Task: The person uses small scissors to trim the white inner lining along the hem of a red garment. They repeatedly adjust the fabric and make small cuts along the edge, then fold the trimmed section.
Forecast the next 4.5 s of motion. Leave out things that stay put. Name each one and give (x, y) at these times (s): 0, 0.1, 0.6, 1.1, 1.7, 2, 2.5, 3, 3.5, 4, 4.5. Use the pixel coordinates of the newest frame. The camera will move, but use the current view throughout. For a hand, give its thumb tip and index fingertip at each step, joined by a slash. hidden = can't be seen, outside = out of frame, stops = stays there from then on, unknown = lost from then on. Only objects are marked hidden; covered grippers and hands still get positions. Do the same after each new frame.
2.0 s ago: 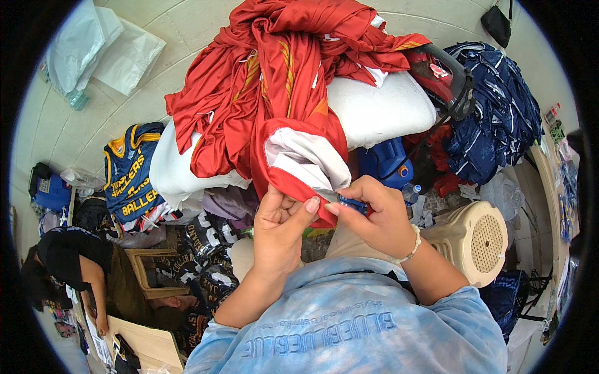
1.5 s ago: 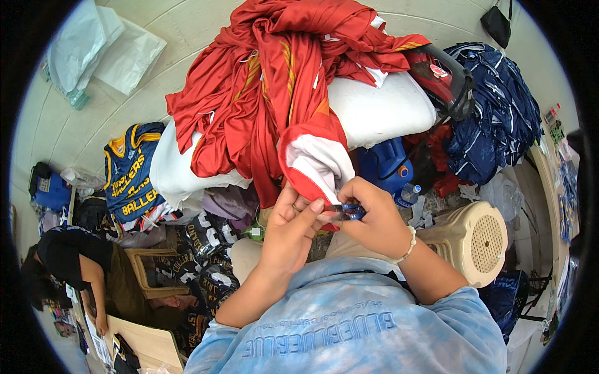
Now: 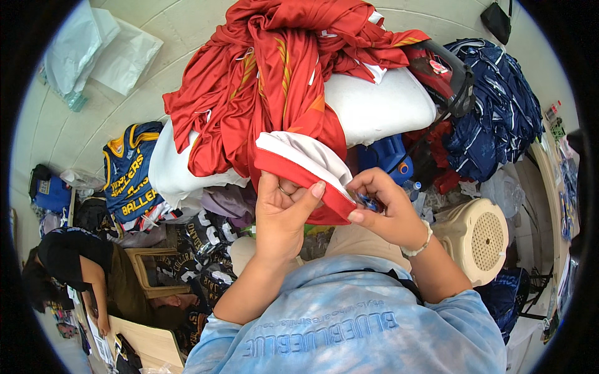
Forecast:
blue-handled thread snips: (368, 201) (364, 192) (352, 197) (350, 196) (359, 203) (355, 195) (347, 203) (348, 200) (358, 208) (378, 201) (346, 195)
left hand: (321, 193)/(295, 153) (321, 187)/(292, 150) (324, 195)/(293, 151) (325, 200)/(296, 155) (314, 189)/(289, 153) (314, 191)/(292, 154) (314, 196)/(291, 155) (318, 199)/(297, 158) (312, 188)/(291, 153) (301, 177)/(283, 147) (317, 192)/(288, 149)
right hand: (347, 213)/(358, 203) (349, 206)/(360, 190) (340, 215)/(356, 193) (339, 214)/(354, 194) (344, 211)/(353, 198) (343, 211)/(356, 192) (336, 220)/(348, 196) (337, 216)/(351, 197) (340, 215)/(352, 208) (359, 209)/(370, 207) (338, 213)/(350, 189)

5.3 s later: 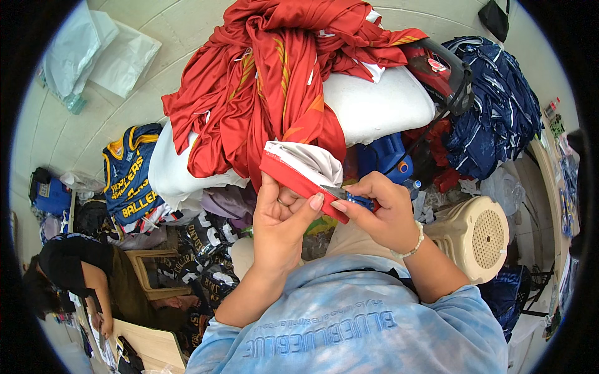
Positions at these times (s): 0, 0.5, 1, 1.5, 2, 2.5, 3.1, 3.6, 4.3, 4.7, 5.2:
blue-handled thread snips: (349, 197) (358, 198) (344, 201) (345, 197) (347, 202) (342, 201) (359, 197) (349, 203) (344, 202) (352, 182) (360, 171)
left hand: (319, 199)/(287, 154) (309, 190)/(286, 151) unknown
right hand: (339, 211)/(350, 194) (341, 208)/(349, 195) (336, 216)/(345, 192) (335, 212)/(344, 198) (337, 217)/(347, 196) (332, 216)/(346, 195) (344, 212)/(354, 197) (339, 217)/(351, 198) (333, 214)/(348, 198) (349, 196)/(350, 177) (355, 189)/(353, 169)

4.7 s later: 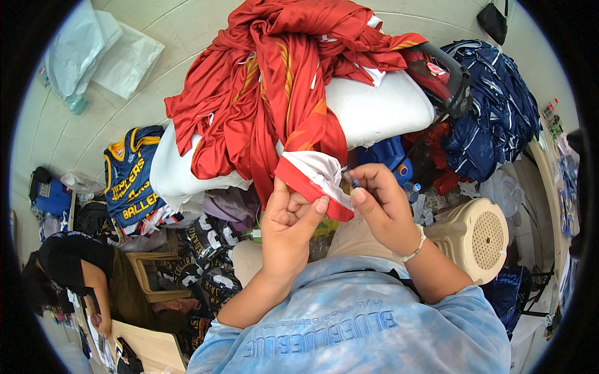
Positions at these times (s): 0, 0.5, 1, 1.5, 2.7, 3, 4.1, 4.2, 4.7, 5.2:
blue-handled thread snips: (354, 183) (362, 172) (347, 206) (349, 207) (353, 227) (353, 243) (380, 184) (374, 180) (340, 159) (370, 41)
red jersey with white lining: (303, 130) (304, 130) (303, 131) (304, 130) (306, 136) (307, 137) (303, 114) (302, 111) (294, 102) (287, 66)
left hand: (324, 202)/(300, 160) (325, 204)/(297, 161) (322, 205)/(296, 162) (323, 205)/(295, 164) (293, 205)/(270, 198) (287, 211)/(286, 201) (319, 204)/(314, 183) (325, 217)/(320, 186) (294, 270)/(288, 226) (251, 259)/(246, 236)
right hand: (351, 197)/(352, 178) (357, 190)/(354, 171) (338, 223)/(353, 200) (337, 220)/(351, 203) (338, 244)/(346, 228) (344, 256)/(345, 240) (366, 188)/(365, 174) (363, 205)/(344, 192) (338, 161)/(318, 148) (349, 47)/(343, 47)

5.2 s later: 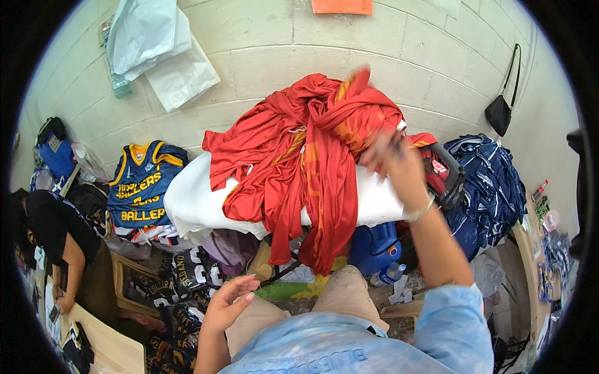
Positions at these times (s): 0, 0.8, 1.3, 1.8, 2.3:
blue-handled thread snips: (397, 146) (340, 275) (321, 289) (333, 260) (328, 268)
red jersey with white lining: (332, 150) (326, 175) (319, 201) (321, 191) (323, 192)
left hand: (254, 298)/(253, 277) (315, 300)/(312, 290) (266, 256)/(277, 239) (299, 283)/(294, 260) (305, 287)/(299, 264)
right hand: (382, 148)/(376, 145) (321, 278)/(322, 268) (298, 290)/(306, 257) (312, 271)/(307, 257) (307, 281)/(309, 258)

